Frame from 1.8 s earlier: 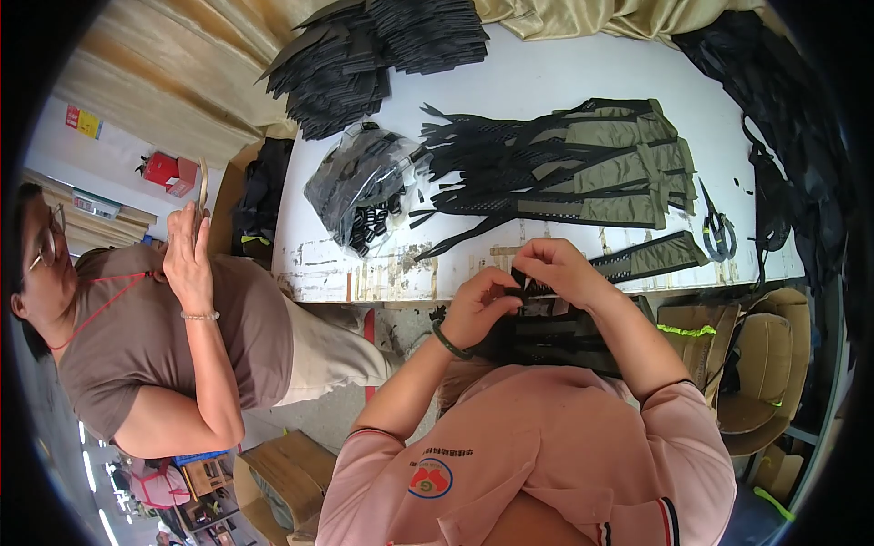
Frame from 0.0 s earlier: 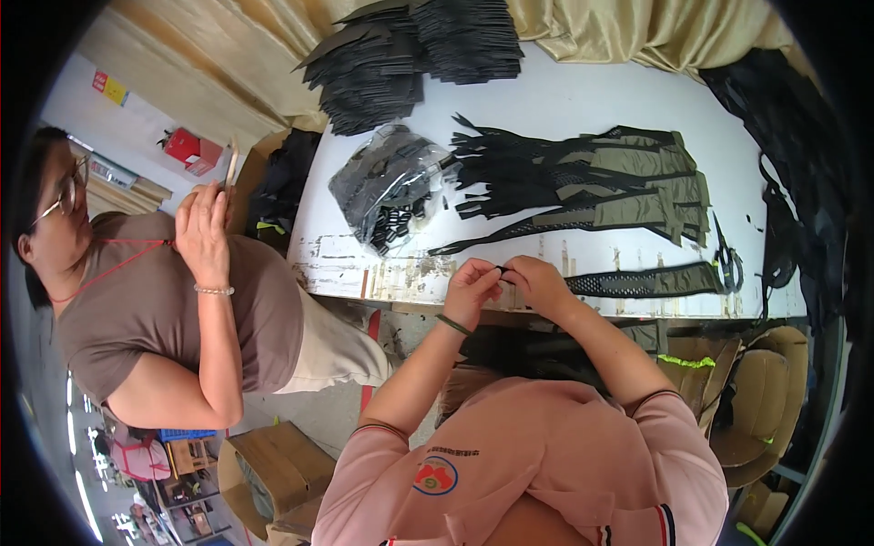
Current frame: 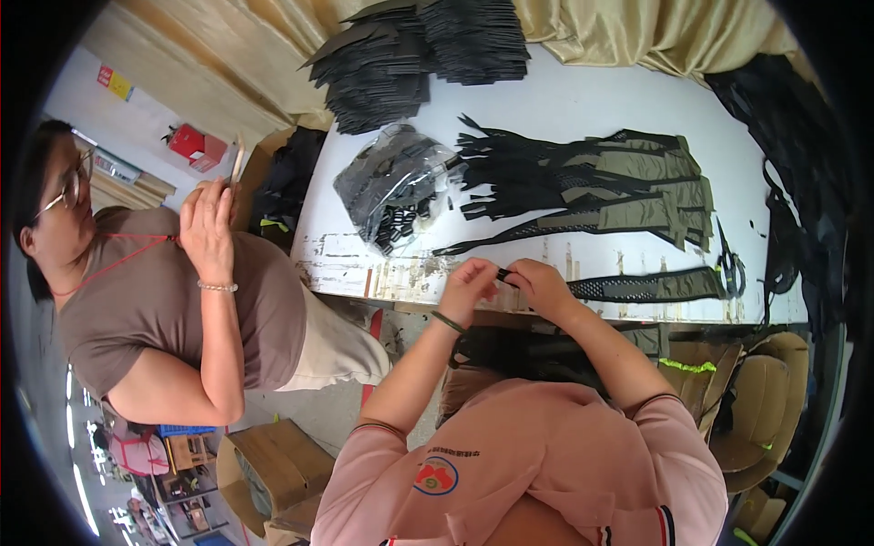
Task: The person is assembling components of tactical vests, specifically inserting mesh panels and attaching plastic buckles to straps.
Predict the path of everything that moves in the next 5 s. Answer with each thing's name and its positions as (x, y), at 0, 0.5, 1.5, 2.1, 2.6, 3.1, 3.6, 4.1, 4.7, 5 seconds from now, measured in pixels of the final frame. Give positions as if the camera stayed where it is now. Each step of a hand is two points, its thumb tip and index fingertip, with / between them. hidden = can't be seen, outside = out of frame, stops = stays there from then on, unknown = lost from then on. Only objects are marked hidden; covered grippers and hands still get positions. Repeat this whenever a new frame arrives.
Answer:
olive and black mesh strap panel: (619, 288) (617, 286) (622, 301) (628, 303) (629, 304) (628, 288) (620, 283) (620, 284) (563, 348) (569, 348)
olive and black mesh strap panel: (576, 221) (576, 221) (576, 221) (576, 221) (576, 221) (576, 221) (576, 221) (576, 221) (566, 228) (561, 257)
black plastic buckle: hidden (398, 225) (499, 279) (514, 274) (521, 276) (520, 274) (535, 281) (535, 298) (452, 319) hidden
left hand: (485, 265)/(485, 265) (414, 237)/(398, 230) (500, 278)/(500, 269) (512, 288)/(509, 274) (511, 284)/(511, 280) (518, 274)/(515, 276) (527, 291)/(523, 282) (530, 307)/(533, 296) (455, 326)/(453, 316) (477, 253)/(491, 257)
right hand: (515, 282)/(516, 273) (509, 288)/(508, 283) (510, 286)/(508, 291) (528, 278)/(524, 282) (532, 283)/(526, 277) (536, 294)/(533, 288) (531, 295)/(543, 280) (540, 283)/(538, 283) (590, 247)/(589, 234) (601, 268)/(595, 259)

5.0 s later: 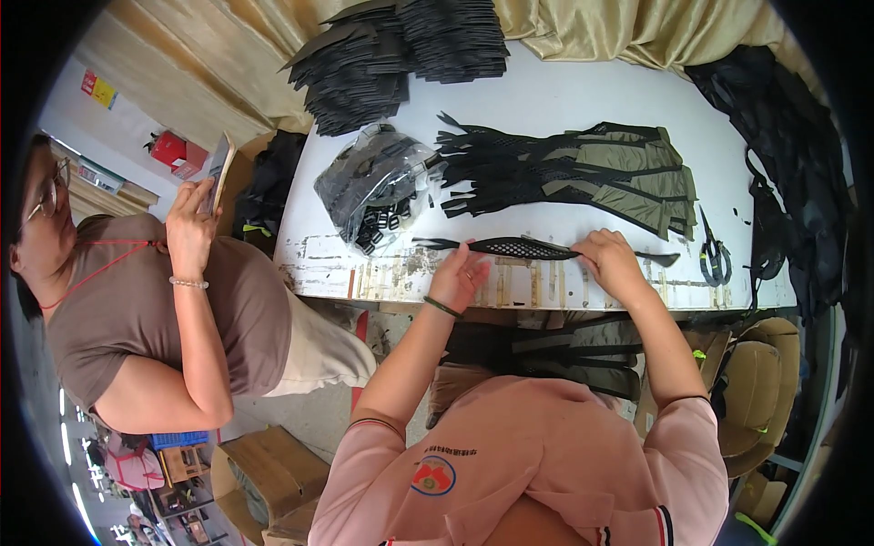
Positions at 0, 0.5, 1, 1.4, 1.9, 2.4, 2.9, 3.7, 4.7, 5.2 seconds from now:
olive and black mesh strap panel: (549, 250) (580, 264) (601, 274) (603, 275) (609, 275) (615, 281) (615, 282) (607, 273) (582, 323) (566, 333)
black plastic buckle: hidden hidden hidden (392, 218) (410, 225) (500, 280) (504, 281) (516, 277) (442, 316) hidden
left hand: (465, 247)/(479, 251) (466, 258)/(462, 255) (482, 272)/(480, 268) (395, 221)/(388, 216) (419, 233)/(414, 229) (488, 274)/(495, 276) (492, 274)/(498, 279) (510, 269)/(506, 269) (471, 342)/(469, 331) (503, 273)/(519, 278)
right hand: (589, 260)/(583, 251) (625, 282)/(623, 270) (492, 283)/(485, 266) (495, 288)/(491, 282) (510, 282)/(507, 276) (520, 287)/(513, 281) (519, 289)/(514, 282) (519, 292)/(526, 277) (570, 232)/(572, 213) (609, 230)/(594, 208)

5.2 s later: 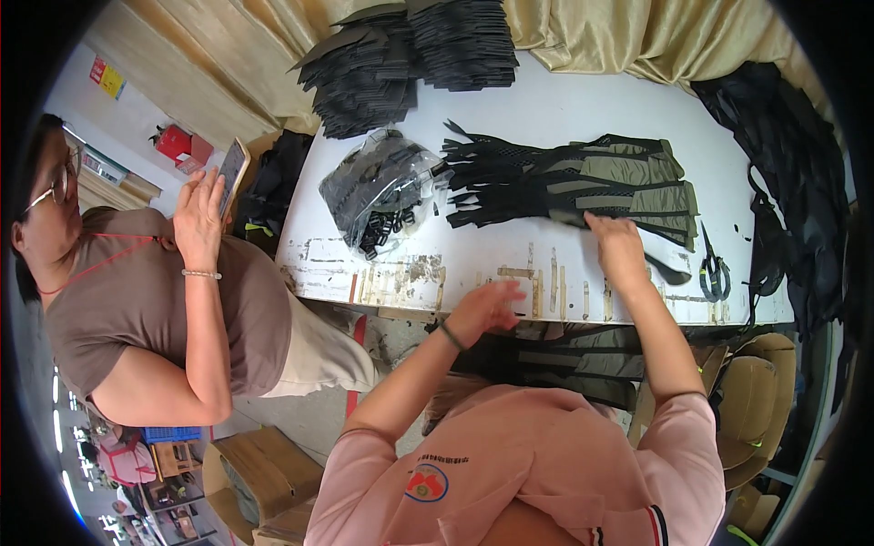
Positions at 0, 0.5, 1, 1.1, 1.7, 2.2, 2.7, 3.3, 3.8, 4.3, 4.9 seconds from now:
olive and black mesh strap panel: (576, 218) (590, 271) (609, 295) (610, 294) (610, 292) (613, 295) (614, 296) (615, 297) (613, 288) (602, 284) (600, 284)
black plastic buckle: hidden hidden hidden hidden (402, 223) (498, 296) (506, 297) (511, 295) (515, 287) (524, 291) (525, 301)
left hand: (502, 284)/(517, 288) (484, 261)/(484, 256) (456, 260)/(462, 267) (427, 242)/(431, 247) (409, 238)/(396, 230) (490, 297)/(498, 291) (498, 294)/(509, 288) (503, 288)/(508, 281) (509, 282)/(509, 285) (516, 292)/(514, 287) (527, 320)/(524, 296)
right hand: (608, 243)/(594, 221) (643, 294)/(633, 274) (507, 295)/(504, 287) (509, 295)/(506, 290) (507, 290)/(505, 287) (520, 295)/(515, 299) (517, 308)/(513, 300) (525, 302)/(522, 292) (529, 296)/(525, 292) (522, 302)/(534, 286) (526, 304)/(541, 292)

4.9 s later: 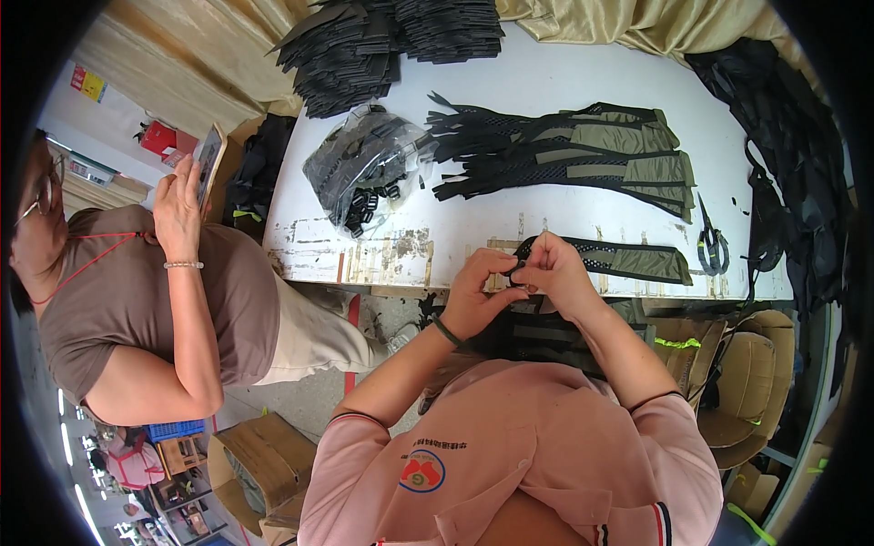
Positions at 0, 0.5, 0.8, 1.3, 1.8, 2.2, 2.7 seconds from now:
olive and black mesh strap panel: (595, 255) (593, 254) (595, 255) (585, 255) (601, 258) (571, 286) (546, 323)
olive and black mesh strap panel: (565, 176) (565, 176) (565, 176) (565, 176) (565, 176) (565, 176) (576, 214)
black plastic buckle: (516, 273) (512, 266) (515, 274) (515, 286) (512, 287) (461, 295) hidden
left hand: (519, 294)/(515, 268) (515, 283)/(508, 261) (520, 293)/(511, 268) (507, 292)/(515, 282) (507, 300)/(508, 288) (466, 305)/(463, 292) (421, 305)/(404, 292)
right hand: (518, 276)/(533, 264) (524, 274)/(532, 258) (529, 269)/(538, 256) (530, 275)/(523, 274) (520, 266)/(518, 268) (549, 218)/(547, 200) (585, 235)/(588, 208)

